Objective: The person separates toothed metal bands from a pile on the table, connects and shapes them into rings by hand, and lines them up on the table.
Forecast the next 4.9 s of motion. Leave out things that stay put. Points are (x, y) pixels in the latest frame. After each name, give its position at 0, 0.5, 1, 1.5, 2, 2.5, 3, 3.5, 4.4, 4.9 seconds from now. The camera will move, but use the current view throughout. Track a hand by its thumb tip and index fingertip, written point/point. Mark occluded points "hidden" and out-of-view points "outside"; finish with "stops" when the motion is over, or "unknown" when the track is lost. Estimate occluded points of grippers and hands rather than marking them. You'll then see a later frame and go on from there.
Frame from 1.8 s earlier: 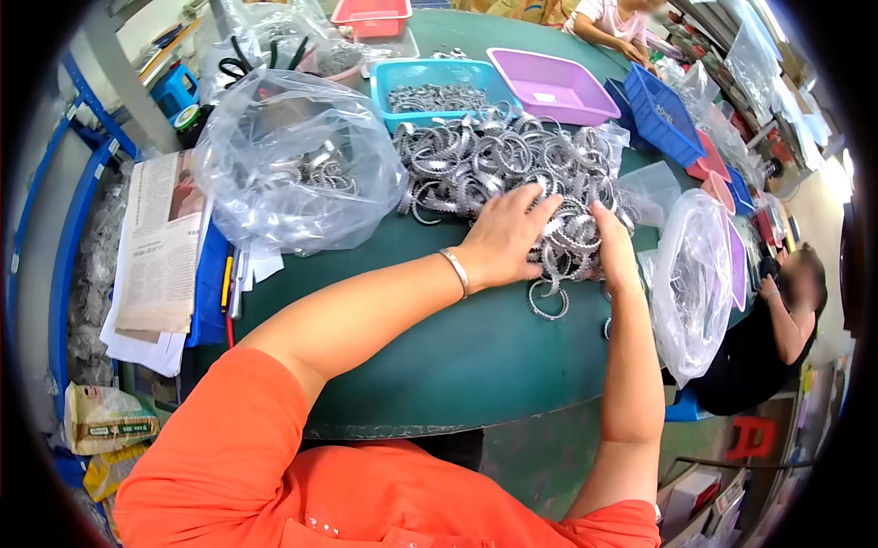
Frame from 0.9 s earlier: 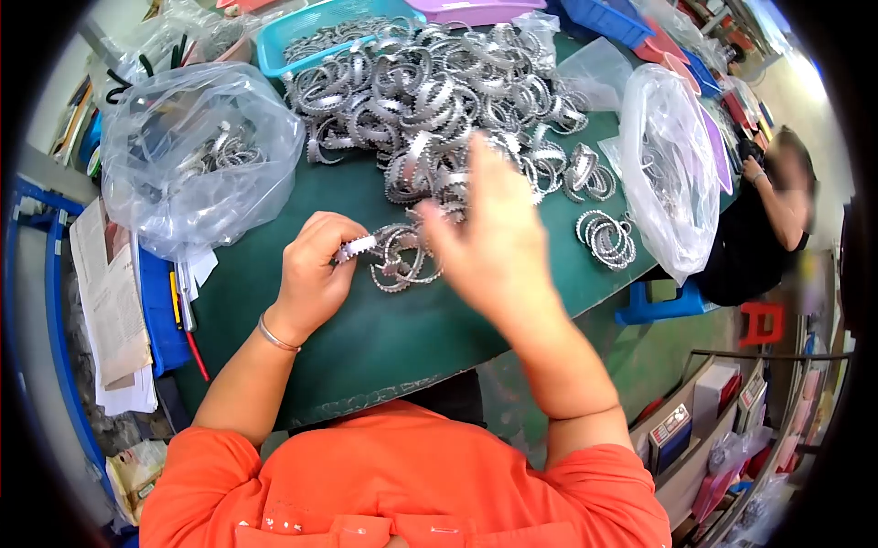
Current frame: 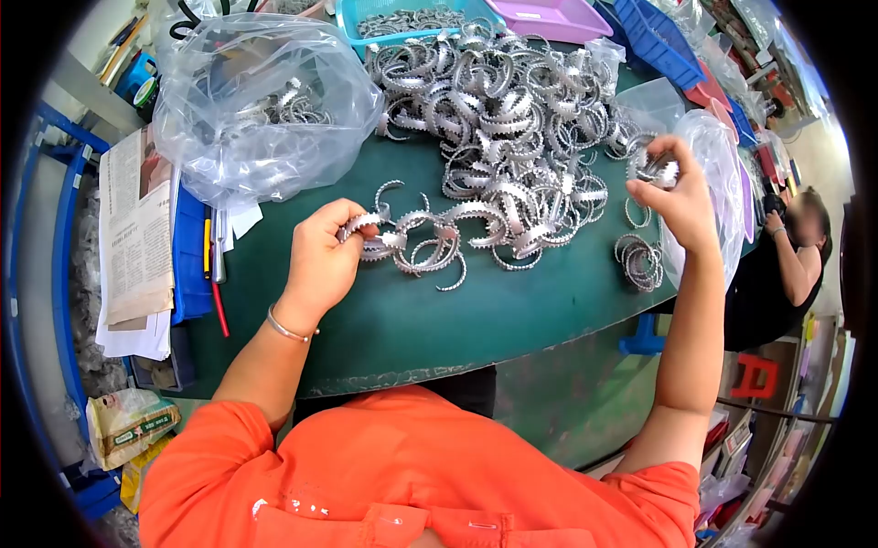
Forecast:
toothed metal band: hidden hidden hidden hidden hidden (397, 290) (407, 251) (383, 317) (355, 353) (356, 350)
toothed metal band: (638, 210) (641, 217) (632, 207) (426, 328) (373, 347) stops
tangled bunch of metal bands: (414, 242) (392, 245) (387, 269) (371, 268) (383, 254) (388, 273) (397, 269) (408, 268) stops
small bunch of metal bands: (653, 166) (374, 237) (377, 305) (341, 286) (349, 275) hidden hidden hidden hidden hidden
left hand: (354, 238)/(368, 226) (325, 256)/(326, 213) (365, 317)/(348, 283) (308, 269)/(298, 256) (336, 298)/(321, 267) (345, 294)/(337, 267) (347, 319)/(338, 294) (346, 341)/(323, 296) (338, 361)/(333, 344) (320, 346)/(339, 336)
right hand: (634, 189)/(651, 157) (392, 302)/(368, 244) (625, 215)/(631, 209) (462, 365)/(441, 359) (445, 278)/(444, 266) (432, 294)/(427, 292) (438, 252)/(430, 242) (417, 291)/(407, 299) (384, 358)/(375, 339) (392, 354)/(387, 341)

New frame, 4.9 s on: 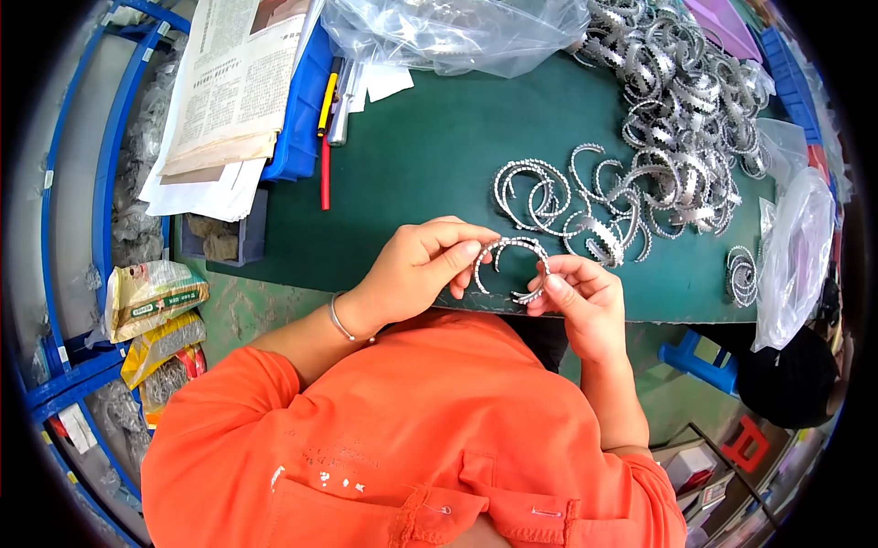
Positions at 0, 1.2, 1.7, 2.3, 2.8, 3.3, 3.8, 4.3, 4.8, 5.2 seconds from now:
toothed metal band: (512, 263) (513, 272) (513, 282) (510, 287) (518, 274) (523, 279) (520, 281) (514, 282) (519, 286) (525, 286)
left hand: (476, 246)/(496, 241) (479, 275)/(493, 251) (477, 284)/(496, 266) (487, 303)/(506, 253) (485, 301)/(506, 239) (487, 305)/(504, 243) (491, 308)/(502, 253) (474, 278)/(478, 240) (468, 278)/(475, 261) (473, 283)/(480, 274)
right hand: (549, 279)/(543, 263) (546, 291)/(544, 269) (540, 304)/(542, 277) (523, 317)/(530, 305) (527, 315)/(546, 287) (527, 326)/(572, 262) (519, 324)/(550, 260) (535, 316)/(556, 285) (543, 298)/(555, 280) (535, 293)/(546, 270)

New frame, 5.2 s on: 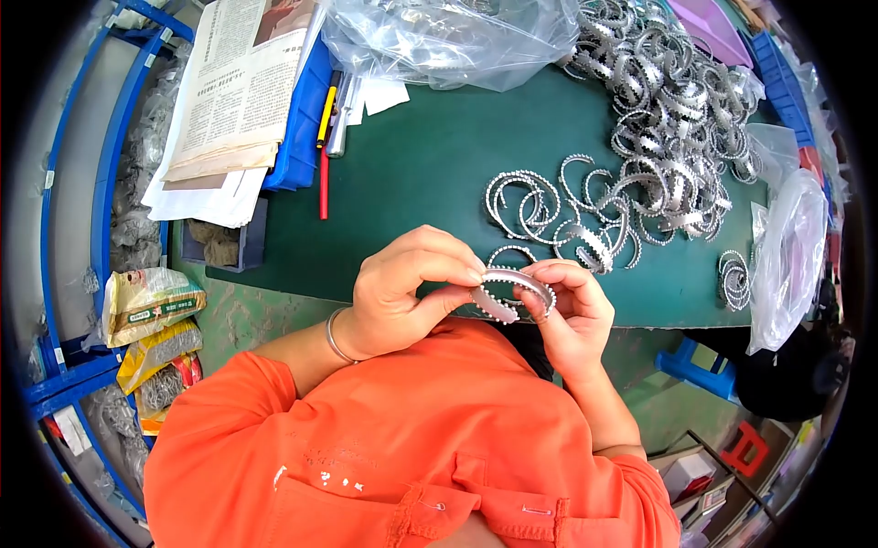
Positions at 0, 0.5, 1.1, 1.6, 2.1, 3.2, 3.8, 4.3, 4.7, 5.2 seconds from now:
toothed metal band: (514, 290) (522, 285) (542, 297) (540, 291) (520, 269) (493, 284) (824, 228) hidden hidden hidden
toothed metal band: (584, 247) (584, 247) (584, 247) (584, 247) (584, 247) (584, 247) (584, 247) (584, 247) (601, 206) (583, 218)
toothed metal band: (512, 271) (512, 271) (512, 271) (512, 271) (512, 271) (512, 271) (512, 271) (512, 271) (512, 271) (508, 253)
tangled bunch of metal bands: (551, 204) (551, 204) (551, 204) (551, 204) (551, 204) (551, 204) (551, 204) (551, 204) (568, 214) (574, 217)
left hand: (465, 288)/(470, 279) (474, 292)/(473, 268) (508, 302)/(511, 278) (504, 295)/(509, 270) (485, 248)/(500, 225) (501, 273)/(506, 240) (471, 260)/(469, 231) (507, 288)/(523, 266) (499, 279)/(507, 263) (485, 243)/(486, 228)
right hand: (525, 298)/(535, 276) (529, 297)/(535, 268) (515, 301)/(523, 276) (517, 301)/(527, 275) (514, 319)/(536, 292) (496, 328)/(501, 318) (819, 209)/(822, 221) (597, 272)/(617, 251) (620, 227)/(634, 215) (592, 234)/(608, 216)

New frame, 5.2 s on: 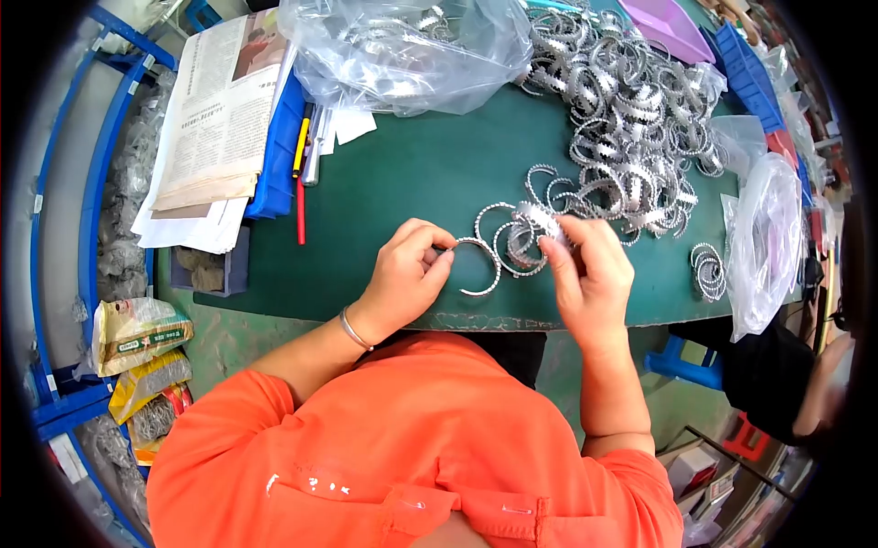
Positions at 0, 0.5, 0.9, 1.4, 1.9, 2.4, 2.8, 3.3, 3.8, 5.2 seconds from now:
toothed metal band: (540, 226) (485, 260) (484, 282) (487, 286) (479, 287) (480, 288) (480, 285) (489, 281) (464, 266) hidden
toothed metal band: (475, 266) (465, 266) (465, 266) (465, 266) (465, 266) (465, 266) (465, 266) (465, 266) (465, 266) (461, 282)
left hand: (451, 258)/(451, 243) (447, 267)/(455, 250) (445, 288)/(452, 270) (447, 290)/(454, 275) (445, 279)/(460, 270) (430, 263)/(456, 266) (434, 259)/(459, 263) (452, 277)/(449, 314) (434, 252)/(436, 281) (427, 301)/(428, 298)
right hand: (547, 240)/(560, 221) (507, 278)/(517, 255) (511, 286)/(514, 265) (514, 287)/(516, 268) (522, 282)/(510, 266) (516, 288)/(508, 263) (517, 285)/(508, 262) (516, 278)/(524, 293) (478, 291)/(484, 284) (487, 290)/(489, 244)

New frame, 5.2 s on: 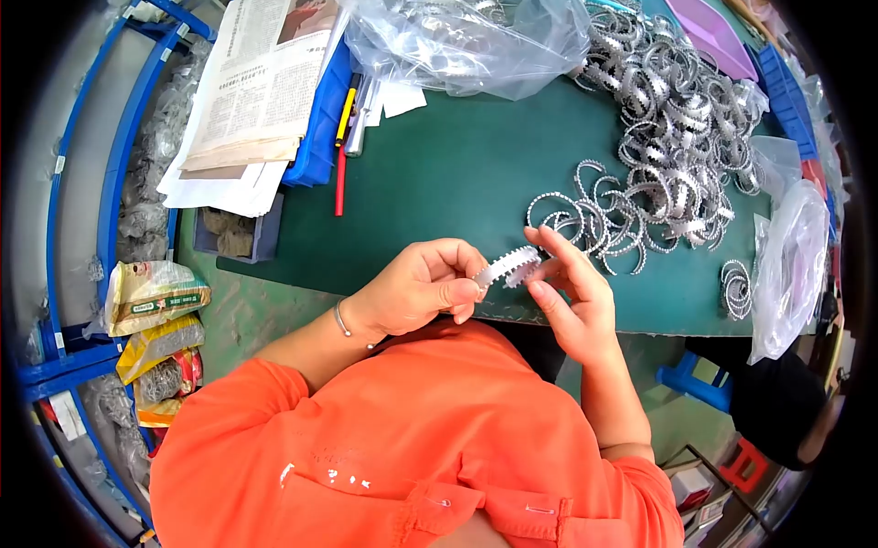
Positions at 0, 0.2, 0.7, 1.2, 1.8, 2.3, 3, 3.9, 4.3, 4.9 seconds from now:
toothed metal band: (509, 269) (511, 272) (509, 273) (511, 279) (509, 277) (513, 280) (514, 279) (529, 282) (533, 263) (507, 271)
left hand: (475, 284)/(474, 283) (474, 263)/(482, 272) (467, 245)/(492, 247) (474, 251)/(497, 260) (480, 264)/(494, 251) (477, 259)/(493, 257) (481, 269)/(496, 257) (486, 300)/(493, 298) (493, 298)/(498, 292) (476, 256)/(494, 237)
right hand: (532, 280)/(540, 234) (539, 275)/(529, 251) (556, 271)/(534, 263) (558, 272)/(537, 280) (545, 290)/(538, 265) (556, 279)/(535, 266) (543, 295)/(540, 271) (532, 297)/(561, 258) (507, 303)/(522, 284) (518, 304)/(519, 276)

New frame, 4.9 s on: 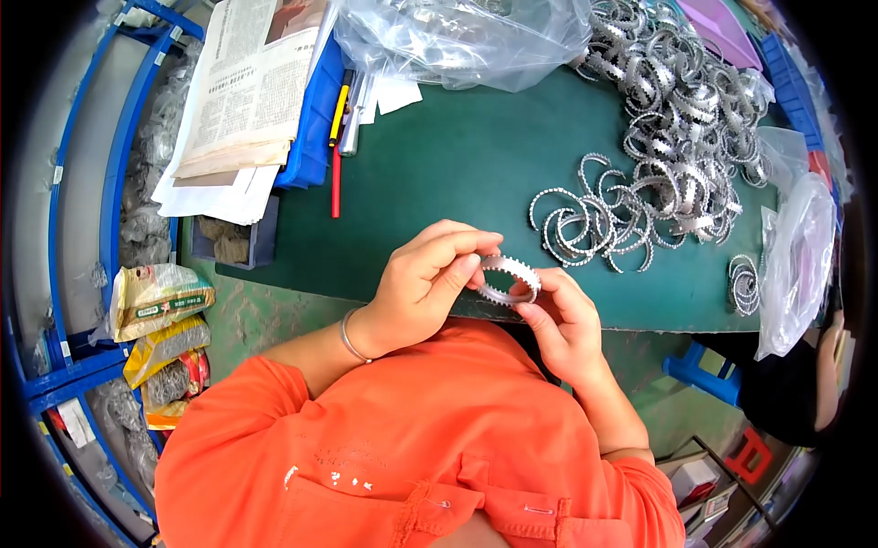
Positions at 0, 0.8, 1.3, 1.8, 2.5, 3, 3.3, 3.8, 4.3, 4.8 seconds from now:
toothed metal band: (508, 278) (521, 270) (521, 265) (518, 268) (535, 274) (536, 267) (536, 253) (546, 241) (574, 88) hidden
left hand: (476, 259)/(495, 240) (479, 263)/(485, 253) (473, 257)/(478, 245) (472, 249)/(484, 231) (488, 268)/(506, 240) (490, 257)/(502, 230) (486, 245)/(498, 213) (509, 269)/(509, 230) (545, 79)/(541, 78) (483, 48)/(474, 41)
right hand: (521, 306)/(522, 278) (560, 285)/(553, 255) (560, 288)/(559, 254) (560, 286)/(559, 255) (531, 301)/(529, 284) (540, 297)/(534, 281) (546, 291)/(536, 286) (554, 250)/(545, 259) (665, 197)/(650, 167) (630, 262)/(631, 255)

